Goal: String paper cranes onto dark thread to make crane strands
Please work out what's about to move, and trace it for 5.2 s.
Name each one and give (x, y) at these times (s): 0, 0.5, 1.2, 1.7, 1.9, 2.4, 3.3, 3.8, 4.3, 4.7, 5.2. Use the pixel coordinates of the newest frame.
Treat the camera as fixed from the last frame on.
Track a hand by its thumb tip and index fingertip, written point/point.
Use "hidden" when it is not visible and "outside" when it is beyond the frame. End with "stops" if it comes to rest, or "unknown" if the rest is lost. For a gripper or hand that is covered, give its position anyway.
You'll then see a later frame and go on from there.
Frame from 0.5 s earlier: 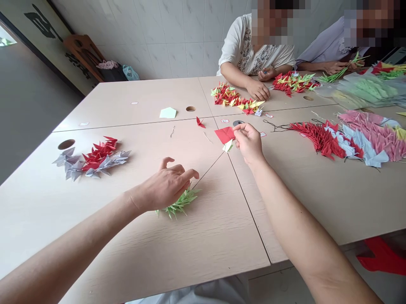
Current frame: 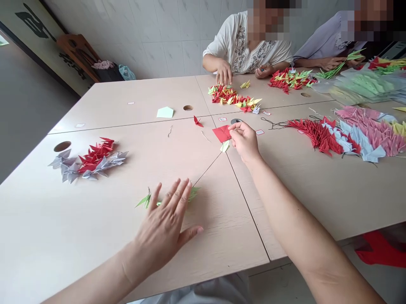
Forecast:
green paper crane strand on dark thread: (170, 201) (171, 199) (164, 193) (165, 193) (165, 193) (170, 188) (170, 192) (168, 193) (168, 192) (162, 195) (166, 195)
left hand: (200, 225)/(194, 185) (188, 211)/(189, 195) (171, 202)/(176, 192) (170, 203)/(174, 196) (170, 203)/(175, 195) (186, 181)/(186, 174) (211, 159)/(206, 161) (202, 172)/(192, 172) (192, 173)/(189, 173) (182, 174)/(185, 174) (182, 177)/(190, 181)
right hand: (231, 132)/(230, 131) (231, 132)/(230, 131) (183, 191)/(188, 190) (190, 187)/(189, 189) (187, 190)/(188, 192) (206, 151)/(206, 150) (208, 139)/(211, 139) (223, 130)/(226, 130) (218, 133)/(222, 134) (218, 137)/(221, 138) (219, 140)/(222, 140)

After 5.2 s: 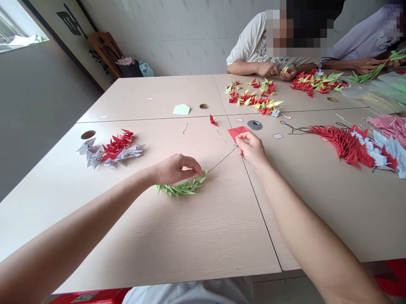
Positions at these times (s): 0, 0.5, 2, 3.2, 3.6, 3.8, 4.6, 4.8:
left hand: (197, 174)/(204, 179) (199, 175)/(210, 180) (195, 186)/(202, 174) (189, 181)/(189, 184) (192, 181)/(190, 184) (191, 181)/(191, 184) stops
right hand: (235, 140)/(238, 140) (236, 140)/(238, 141) (242, 139)/(241, 139) (210, 171)/(215, 172) (209, 174)/(210, 174) (208, 175)/(208, 174) (205, 175)/(215, 177) (206, 181)/(209, 178)

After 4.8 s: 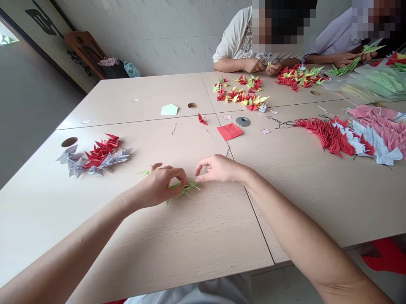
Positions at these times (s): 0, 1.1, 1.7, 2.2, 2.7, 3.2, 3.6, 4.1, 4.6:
left hand: (180, 187)/(184, 187) (186, 177)/(183, 179) (185, 177)/(191, 175) (183, 193)/(184, 171) (182, 194)/(186, 177) (175, 190)/(178, 187) (174, 191)/(179, 186) (186, 197)/(191, 183) (173, 189)/(177, 174)
right hand: (196, 182)/(199, 179) (197, 175)/(191, 170) (199, 174)/(198, 176) (203, 173)/(203, 174) (199, 177)/(196, 171) (199, 177)/(197, 179) (198, 184)/(198, 185) (200, 171)/(199, 171) (199, 165)/(199, 167)

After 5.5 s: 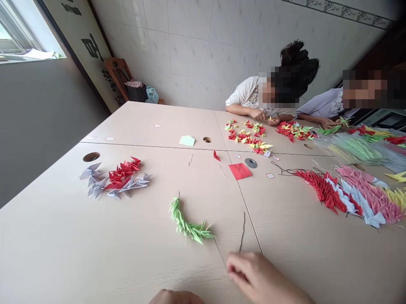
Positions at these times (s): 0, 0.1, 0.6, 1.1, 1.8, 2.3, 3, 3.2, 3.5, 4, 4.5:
green paper crane strand on dark thread: (186, 226) (185, 235) (182, 235) (174, 239) (178, 212) (189, 198) (199, 195) (199, 196) (200, 196) stops
right hand: (234, 271)/(235, 280) outside outside unknown

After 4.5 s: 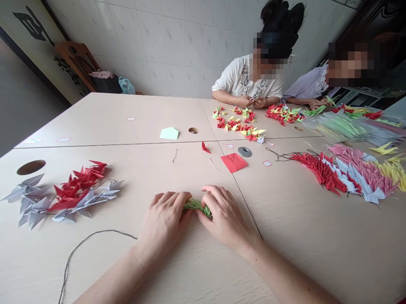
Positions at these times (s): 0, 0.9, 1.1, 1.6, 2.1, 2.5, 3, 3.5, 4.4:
green paper crane strand on dark thread: (192, 204) (190, 206) (189, 206) (190, 205) (187, 209) (181, 212) (177, 212) (177, 213) (173, 214)
left hand: (187, 207)/(190, 201) (183, 205)/(186, 204) (183, 204)/(186, 204) (184, 208)/(189, 204) (179, 222)/(183, 198) (172, 218)/(177, 211) (176, 217)/(178, 212) (173, 219)/(175, 203) (169, 224)/(172, 201)
right hand: (202, 208)/(202, 208) (201, 207)/(195, 211) (201, 208)/(196, 212) (200, 204)/(198, 208) (198, 208)/(192, 206) (191, 211)/(188, 209) (189, 212)/(183, 208) (192, 209)/(189, 212) (185, 211)/(180, 215)

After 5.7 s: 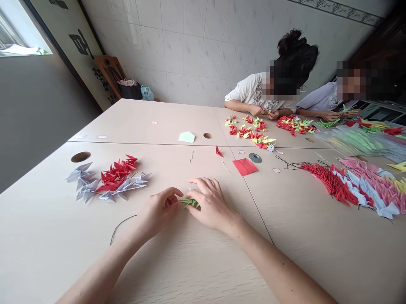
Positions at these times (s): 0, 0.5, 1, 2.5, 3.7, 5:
green paper crane strand on dark thread: (193, 203) (210, 203) (206, 202) (203, 197) (204, 199) (206, 199)
left hand: (182, 201)/(181, 200) (176, 201)/(179, 198) (174, 204)/(180, 196) (172, 207)/(169, 213) (167, 187)/(161, 191) (170, 194)/(166, 197)
right hand: (190, 203)/(187, 200) (210, 187)/(205, 179) (205, 235)/(200, 201) (221, 224)/(228, 218) (239, 205)/(242, 209) (242, 206)/(246, 209)

